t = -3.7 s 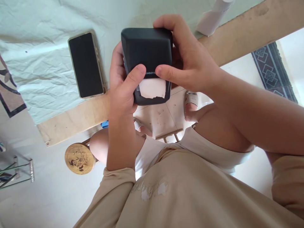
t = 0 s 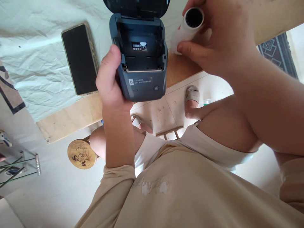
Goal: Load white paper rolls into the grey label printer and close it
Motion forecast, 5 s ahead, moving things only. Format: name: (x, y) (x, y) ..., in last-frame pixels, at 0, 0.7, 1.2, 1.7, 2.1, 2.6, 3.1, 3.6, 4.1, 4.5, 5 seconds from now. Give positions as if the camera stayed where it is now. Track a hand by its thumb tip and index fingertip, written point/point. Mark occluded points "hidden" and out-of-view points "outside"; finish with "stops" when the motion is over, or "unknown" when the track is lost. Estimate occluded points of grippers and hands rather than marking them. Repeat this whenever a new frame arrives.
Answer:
thin white paper roll with wide black core: (189, 28) (185, 35) stops
thick white paper roll with narrow core: hidden (220, 8) (191, 17) (151, 30) (144, 40) (138, 59) (143, 60) hidden hidden hidden hidden
left hand: (109, 43)/(139, 44) (109, 44)/(143, 40) (105, 45)/(146, 41) (110, 47)/(138, 45) (121, 52)/(137, 47) (136, 68)/(124, 31) (139, 78)/(123, 27) (139, 81)/(122, 29) (132, 67)/(133, 42) (114, 50)/(132, 30) (107, 44)/(129, 30)
right hand: (182, 51)/(183, 17) outside/(210, 0) unknown

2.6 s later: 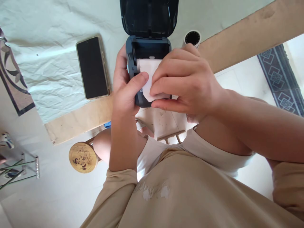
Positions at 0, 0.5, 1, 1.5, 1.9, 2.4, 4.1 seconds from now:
thick white paper roll with narrow core: (149, 68) (152, 69) hidden hidden hidden hidden (254, 4)
left hand: (146, 76)/(137, 45) (148, 84)/(136, 41) (149, 87)/(135, 43) (143, 75)/(143, 53) (130, 61)/(145, 44) (122, 55)/(142, 44) (133, 61)/(141, 40)
right hand: (156, 100)/(155, 90) (193, 27)/(186, 9) (170, 78)/(157, 66) (163, 75)/(151, 45) (166, 77)/(155, 49) (169, 77)/(154, 42) outside

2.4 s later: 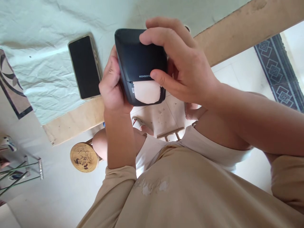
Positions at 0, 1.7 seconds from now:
left hand: (110, 53)/(129, 40) (121, 59)/(128, 36)
right hand: (157, 73)/(142, 39) outside

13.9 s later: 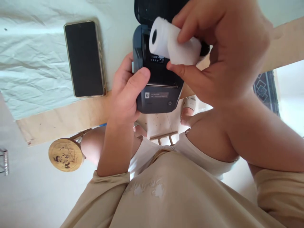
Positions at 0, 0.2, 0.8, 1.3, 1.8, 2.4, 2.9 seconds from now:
thick white paper roll with narrow core: (173, 42) (164, 66) (162, 72) hidden hidden hidden hidden
left hand: (144, 65)/(153, 54) (145, 65)/(153, 59) (157, 88)/(149, 58) (158, 95)/(150, 63) (154, 81)/(149, 53) (152, 78)/(149, 55) (121, 55)/(148, 40)
right hand: (177, 63)/(174, 49) (182, 64)/(172, 62) (202, 52)/(177, 47) (186, 84)/(176, 69) (180, 78)/(178, 38) (178, 76)/(175, 38) (186, 72)/(176, 39)

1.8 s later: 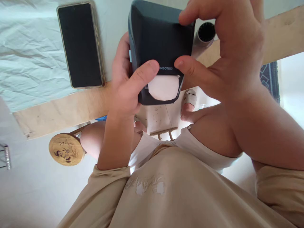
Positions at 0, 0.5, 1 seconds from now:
left hand: (155, 66)/(149, 35) (152, 62)/(149, 38) (118, 37)/(149, 19)
right hand: (184, 62)/(181, 18) (182, 60)/(178, 19) (190, 57)/(180, 19)

